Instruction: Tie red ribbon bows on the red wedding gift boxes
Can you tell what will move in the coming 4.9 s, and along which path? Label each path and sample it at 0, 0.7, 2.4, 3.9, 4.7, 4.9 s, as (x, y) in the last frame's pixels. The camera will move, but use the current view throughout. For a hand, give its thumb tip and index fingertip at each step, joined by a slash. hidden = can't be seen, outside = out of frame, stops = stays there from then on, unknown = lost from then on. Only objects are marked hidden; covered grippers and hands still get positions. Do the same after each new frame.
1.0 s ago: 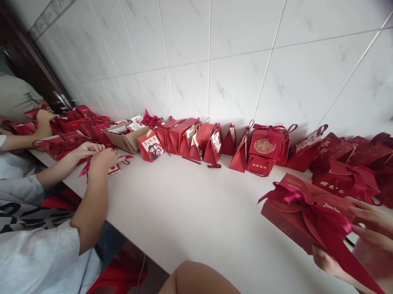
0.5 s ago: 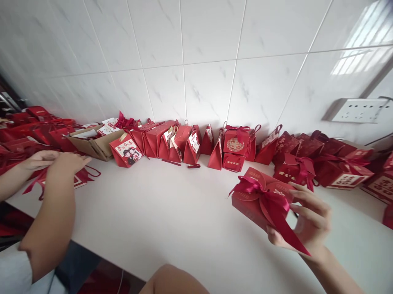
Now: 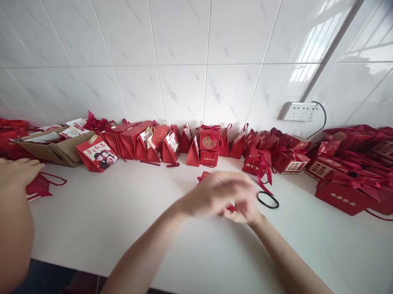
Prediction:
red gift box with rounded flaps and wide satin bow: (215, 192) (210, 196) (210, 201) (214, 199) (216, 199) (215, 191)
left hand: (245, 182)/(233, 202) (201, 182)/(194, 192) (201, 186)/(194, 197) (201, 186)/(190, 197) (203, 184)/(196, 193) (200, 186)/(198, 188)
right hand: (221, 199)/(225, 183) (222, 180)/(235, 199) (222, 191)/(224, 203) (228, 187)/(235, 201) (224, 214)/(224, 177) (219, 207)/(228, 171)

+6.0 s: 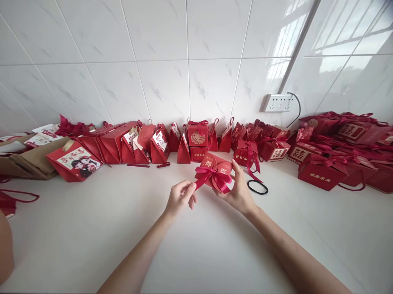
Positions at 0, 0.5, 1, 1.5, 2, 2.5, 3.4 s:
red gift box with rounded flaps and wide satin bow: (214, 173) (228, 164) (208, 181) (207, 183) (207, 184) (204, 186) (203, 187)
left hand: (196, 184)/(192, 195) (190, 178)/(190, 187) (191, 178)/(190, 187) (195, 185)/(193, 182) (195, 186)/(192, 194) (193, 182)/(190, 190) (191, 185)/(190, 187)
right hand: (214, 188)/(231, 160) (225, 176)/(247, 153) (217, 195)/(222, 164) (215, 196)/(220, 165) (216, 198)/(218, 166) (214, 199)/(215, 168) (214, 198)/(215, 169)

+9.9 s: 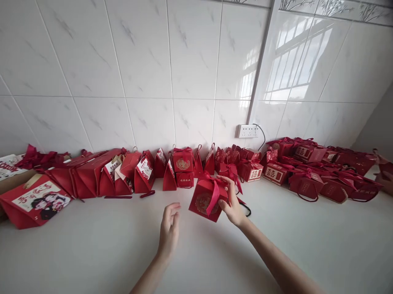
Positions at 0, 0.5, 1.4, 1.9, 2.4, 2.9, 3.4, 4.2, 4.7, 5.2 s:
red cube gift box with round gold emblem and bow: (209, 198) (188, 232) (189, 231) (192, 230) (195, 229) (195, 230) (195, 229) (206, 192) stops
red gift box with white label, cord handle and bow: hidden hidden (91, 229) (91, 229) (91, 229) (109, 213) (120, 204) (167, 225) (202, 220) (202, 288)
left hand: (180, 219)/(183, 216) (173, 210)/(178, 206) (178, 220)/(175, 226) (179, 221)/(170, 232) (166, 214)/(163, 216) (127, 210)/(97, 211) (140, 206)/(92, 208) (186, 232)/(140, 216) (190, 255)/(171, 221) (159, 214)/(167, 222)
right hand: (224, 195)/(229, 177) (203, 215)/(199, 203) (198, 231)/(211, 252) (204, 218)/(220, 236) (205, 216)/(215, 232) (206, 216)/(213, 233) (206, 215)/(211, 233) (199, 246)/(214, 210) (205, 242)/(221, 198) (213, 288)/(200, 229)

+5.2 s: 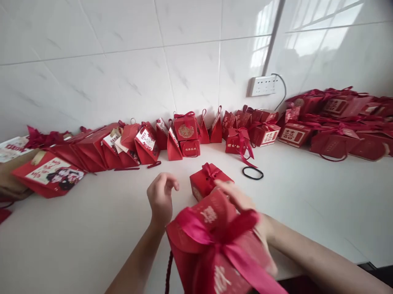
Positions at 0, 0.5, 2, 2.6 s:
red gift box with white label, cord handle and bow: (218, 245) (195, 191) (203, 178) (204, 179)
left hand: (166, 176)/(175, 183) (184, 177)/(184, 167) (191, 181)/(188, 195) (191, 182)/(189, 195)
right hand: (229, 240)/(212, 188) (218, 204)/(210, 169) unknown

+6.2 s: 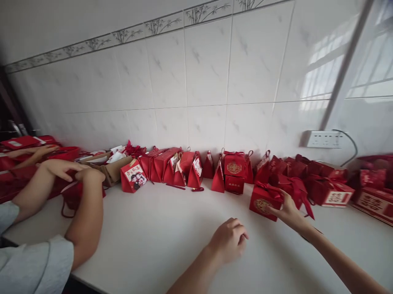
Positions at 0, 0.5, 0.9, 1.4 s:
red cube gift box with round gold emblem and bow: (266, 201) (259, 206) (252, 211) (248, 228)
left hand: (241, 238)/(248, 242) (245, 242)/(249, 244) (249, 235)/(236, 206) (232, 205)/(235, 212)

